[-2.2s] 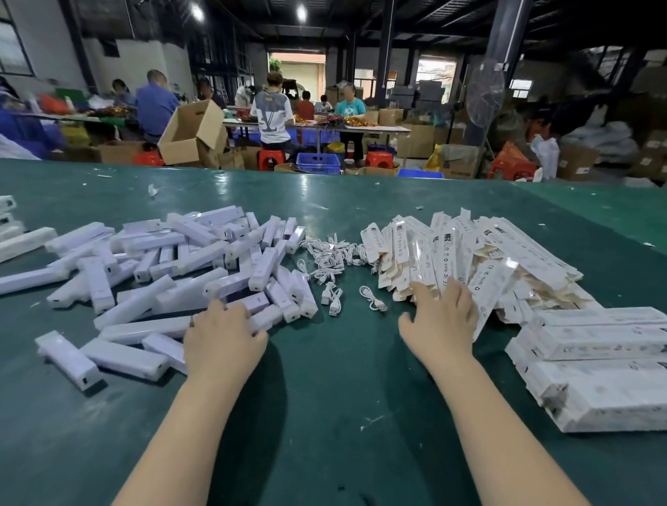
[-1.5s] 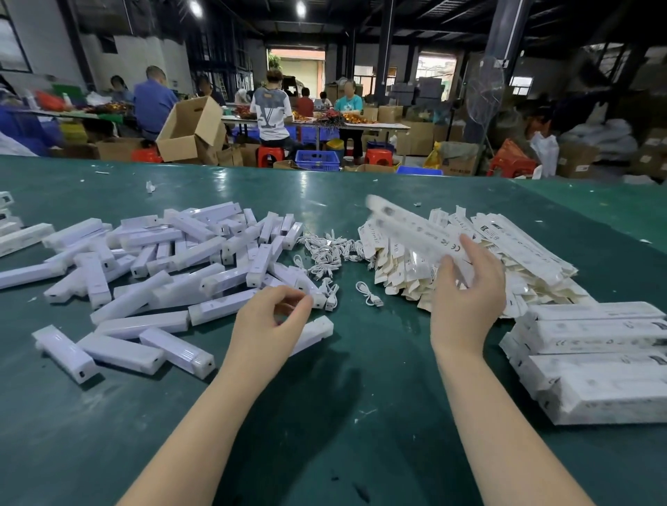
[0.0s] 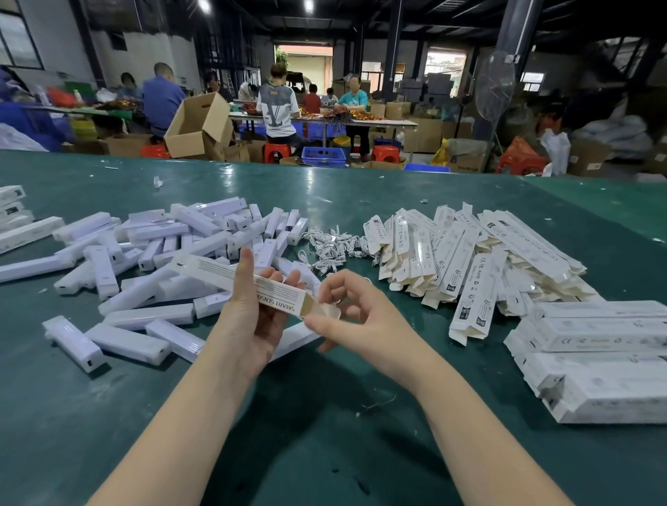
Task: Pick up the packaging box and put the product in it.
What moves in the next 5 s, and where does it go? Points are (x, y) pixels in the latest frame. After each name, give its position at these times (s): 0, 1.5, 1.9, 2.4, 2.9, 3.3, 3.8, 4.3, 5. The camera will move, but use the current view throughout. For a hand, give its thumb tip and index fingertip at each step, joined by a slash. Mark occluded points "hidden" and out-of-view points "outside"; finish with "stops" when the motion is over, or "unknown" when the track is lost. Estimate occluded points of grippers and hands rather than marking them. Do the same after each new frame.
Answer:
white printed packaging box: (250, 285) (262, 293) (277, 296) (299, 284) (317, 295) (286, 290) (285, 289) (333, 297) (312, 281)
white light bar: (292, 339) (292, 339) (300, 336) (308, 332) (333, 328) (327, 311) (328, 310) (361, 284) (407, 246)
left hand: (250, 244)/(275, 268) (275, 256)/(294, 281) (300, 265)/(310, 287) (301, 309)/(283, 312) (339, 322)/(320, 318) (341, 304)/(338, 306) (332, 301)/(334, 308) (336, 316)/(315, 302) (301, 302)/(284, 292)
right hand: (306, 319)/(318, 307) (314, 316)/(311, 296) (301, 330)/(316, 268) (359, 267)/(351, 248) (374, 248)/(339, 264) (296, 368)/(341, 244) (302, 351)/(336, 238) (355, 275)/(337, 275) (465, 233)/(447, 230)

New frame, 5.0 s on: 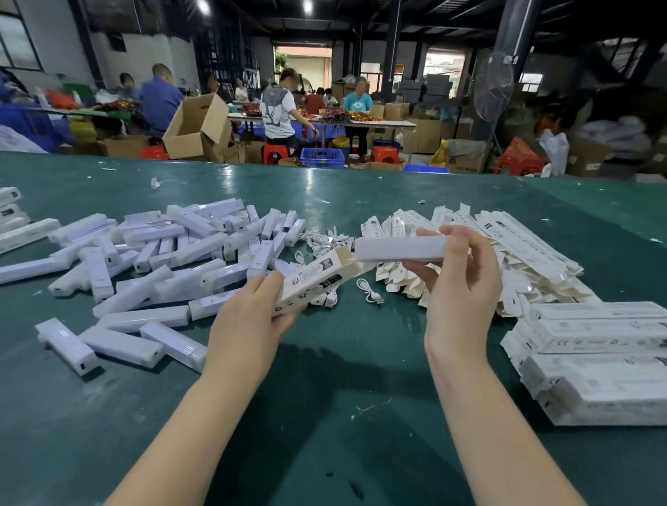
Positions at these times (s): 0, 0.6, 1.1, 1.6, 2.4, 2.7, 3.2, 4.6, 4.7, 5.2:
white printed packaging box: (307, 284) (301, 290) (314, 299) (318, 289) (290, 274) (286, 278) (284, 300) (303, 291) (301, 292) (309, 302)
white light bar: (401, 248) (388, 263) (399, 274) hidden hidden hidden hidden hidden hidden hidden
coiled white USB cable: (369, 291) (369, 291) hidden hidden (364, 317) (343, 303) (328, 314) (356, 263) (358, 267) hidden
left hand: (296, 305)/(279, 295) (297, 303)/(278, 287) (302, 320)/(299, 302) (317, 310)/(307, 294) (298, 294)/(290, 285) (309, 294)/(303, 295) (328, 319)/(312, 314) (281, 312)/(275, 308) (280, 312)/(273, 307) (286, 321)/(283, 317)
right hand: (460, 235)/(442, 232) (445, 229)/(419, 229) (452, 241)/(423, 248) (357, 260)/(337, 278) (365, 312)/(379, 316) (351, 309)/(339, 300) (334, 312)/(321, 297) (353, 271)/(353, 254) (350, 278)/(356, 261) (353, 287)/(346, 277)

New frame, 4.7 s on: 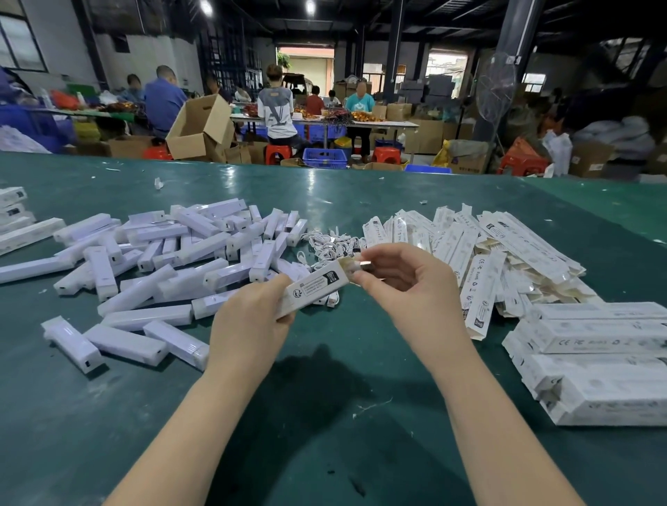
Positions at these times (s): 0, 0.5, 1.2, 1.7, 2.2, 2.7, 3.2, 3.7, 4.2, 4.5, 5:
white printed packaging box: (304, 290) (312, 299) (314, 292) (306, 288) (313, 292) (316, 290) (329, 290) (323, 293) (333, 308) (482, 316) (596, 341)
left hand: (283, 309)/(277, 304) (289, 318)/(287, 314) (301, 310)/(292, 305) (296, 308)/(293, 296) (298, 314)/(292, 310) (295, 320)/(293, 309) (327, 310)/(312, 294) (326, 308)/(317, 289) (346, 319)/(340, 299) (349, 317)/(364, 296) (348, 320)/(359, 319)
right hand: (353, 276)/(358, 258) (355, 285)/(349, 274) (368, 282)/(345, 249) (331, 282)/(323, 254) (348, 268)/(343, 249) (350, 270)/(347, 240) (355, 268)/(354, 242) (362, 265)/(361, 256) (366, 299)/(337, 274) (511, 344)/(479, 306) (523, 368)/(543, 337)

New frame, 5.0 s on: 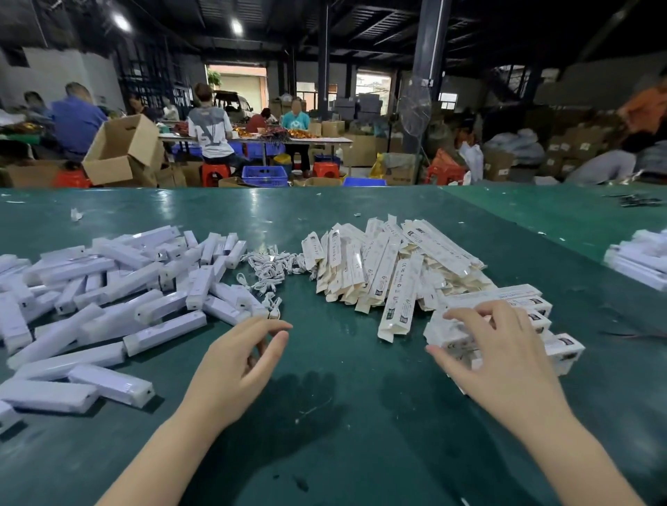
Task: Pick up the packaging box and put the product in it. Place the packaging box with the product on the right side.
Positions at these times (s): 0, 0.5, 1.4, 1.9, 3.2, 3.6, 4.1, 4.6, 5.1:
white printed packaging box: (485, 321) (490, 309) stops
white printed packaging box: (401, 295) (399, 287) (258, 302) (215, 318) (216, 337) (212, 337) stops
left hand: (281, 334)/(293, 332) (256, 333)/(264, 333) (267, 304)/(281, 304) (227, 296)/(246, 305) (228, 297)/(240, 313) (228, 307)/(239, 311) (221, 299)/(230, 308) (226, 298)/(233, 311) (236, 301)/(241, 311)
right hand: (433, 352)/(447, 324) (371, 319)/(373, 294) (278, 325)/(276, 296) (238, 341)/(236, 344) (236, 366)/(248, 386) (235, 379)/(228, 370) (240, 357)/(255, 341) (238, 359)/(243, 344) (218, 368)/(251, 298)

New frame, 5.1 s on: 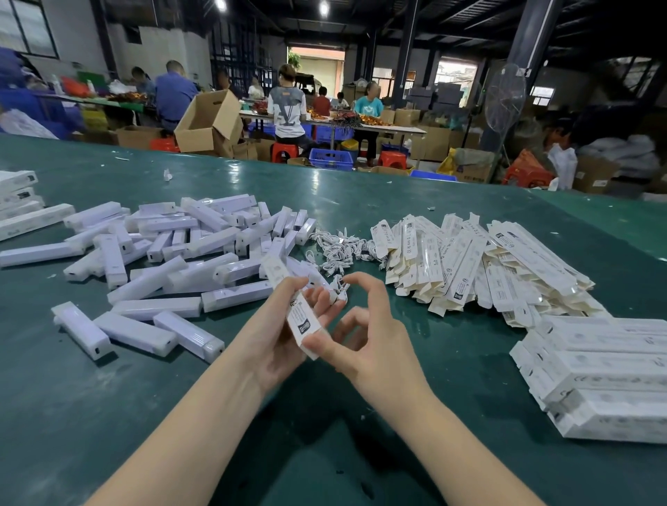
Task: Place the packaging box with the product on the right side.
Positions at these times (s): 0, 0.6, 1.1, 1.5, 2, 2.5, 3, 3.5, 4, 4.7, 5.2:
white printed packaging box: (292, 306) (263, 292) (286, 294) (316, 280) (322, 293) (322, 298) (338, 306) (274, 264) (281, 265) (300, 300) (305, 314)
white light bar: (238, 295) (230, 292) (320, 276) (420, 263) (437, 261) (418, 281) (411, 274) hidden hidden hidden hidden
coiled white USB cable: (341, 291) (341, 291) (341, 291) (341, 291) (341, 291) (341, 291) (341, 291) (341, 291) (339, 287) (344, 302) (341, 317)
left hand: (318, 278)/(321, 289) (261, 319)/(247, 316) (316, 294)/(321, 279) (332, 292)/(325, 282) (323, 307)/(299, 304) (330, 309)/(308, 310) (345, 320)/(329, 312) (298, 260)/(288, 276) (300, 265)/(290, 279) (335, 299)/(327, 295) (344, 315)/(347, 307)
right hand: (301, 345)/(338, 277) (344, 311)/(359, 273) (344, 308)/(345, 293) (405, 275)/(399, 263) (431, 255)/(438, 263) (417, 276)/(426, 279) (394, 279)/(418, 261) (385, 291)/(380, 269) (336, 303)/(339, 290) (340, 319)/(336, 310) (336, 344)/(325, 294)

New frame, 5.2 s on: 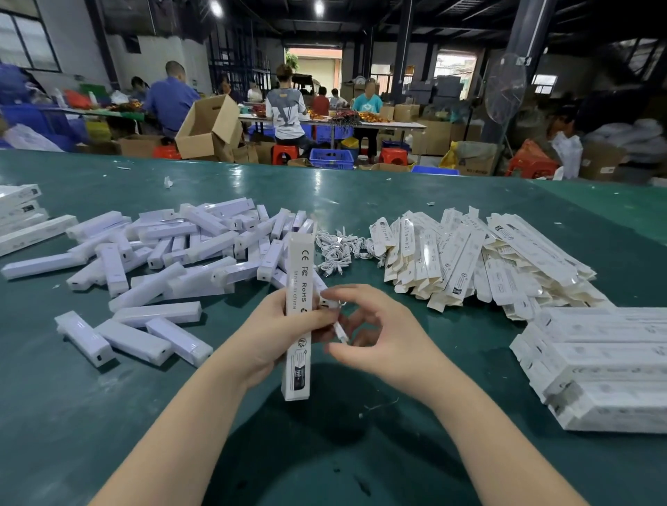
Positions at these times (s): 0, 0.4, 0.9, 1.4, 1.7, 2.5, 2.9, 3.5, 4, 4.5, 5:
white printed packaging box: (299, 315) (297, 314) (306, 295) (317, 303) (322, 303) (316, 295) (324, 304) (319, 298) (325, 304) stops
coiled white USB cable: (335, 317) (345, 305) (370, 267) (366, 289) hidden hidden hidden hidden hidden hidden hidden
left hand: (338, 314)/(340, 307) (339, 303)/(339, 306) (299, 306)/(294, 298) (301, 313)/(303, 299) (310, 317)/(310, 304) (308, 307)/(297, 306) (317, 316)/(313, 309) (319, 310)/(315, 306) (322, 317)/(311, 318) (325, 317)/(316, 316) (324, 319)/(319, 313)
right hand: (330, 344)/(318, 294) (337, 316)/(344, 291) (372, 278)/(374, 254) (364, 293)/(368, 281) (357, 290)/(359, 280) (345, 314)/(331, 275) (371, 289)/(346, 273) (342, 296)/(335, 258) (360, 281)/(350, 256) (363, 281)/(354, 262) (342, 300)/(344, 257)

